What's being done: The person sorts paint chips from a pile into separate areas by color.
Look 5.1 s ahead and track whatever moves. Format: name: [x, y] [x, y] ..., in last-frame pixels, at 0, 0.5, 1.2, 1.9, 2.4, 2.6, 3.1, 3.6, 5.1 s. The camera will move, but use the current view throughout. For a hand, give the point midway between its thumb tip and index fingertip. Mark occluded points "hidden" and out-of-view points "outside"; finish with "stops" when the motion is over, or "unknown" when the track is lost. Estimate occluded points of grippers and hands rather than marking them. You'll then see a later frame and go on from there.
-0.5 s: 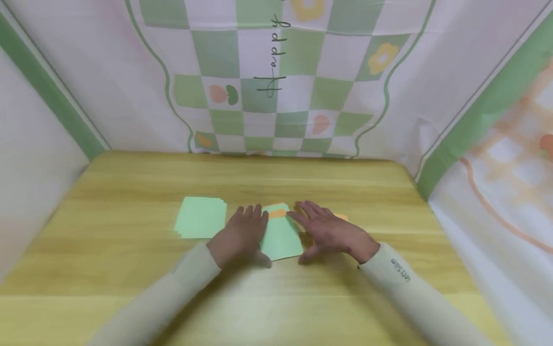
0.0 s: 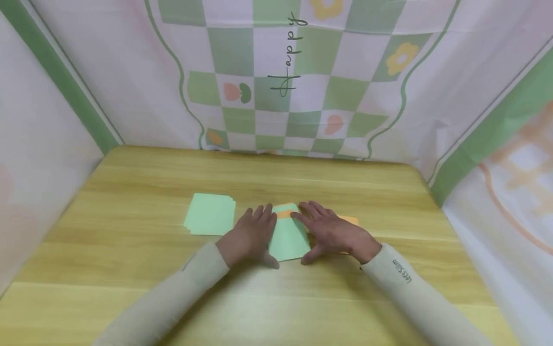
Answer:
green paint chip: [288, 238] [288, 239] [278, 233] [250, 227] [233, 221] [225, 220] [217, 218] [213, 216] [212, 217]
left hand: [289, 239] [289, 240] [278, 235] [251, 227] [233, 220] [227, 219] [217, 217] [215, 215] [244, 219]
right hand: [308, 236] [309, 236] [299, 235] [272, 227] [256, 224] [249, 222] [239, 220] [236, 217] [265, 221]

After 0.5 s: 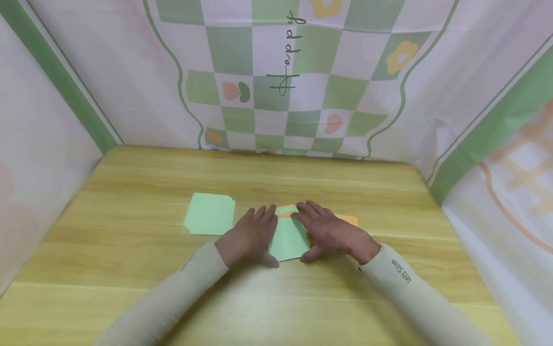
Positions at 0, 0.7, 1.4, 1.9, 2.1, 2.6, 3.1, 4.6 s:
green paint chip: [288, 238] [278, 232] [249, 226] [232, 221] [225, 219] [216, 218] [213, 215] [211, 217]
left hand: [289, 240] [277, 235] [250, 227] [232, 220] [226, 219] [217, 216] [214, 215] [243, 218]
right hand: [308, 235] [299, 234] [272, 226] [255, 223] [248, 222] [238, 219] [235, 217] [264, 221]

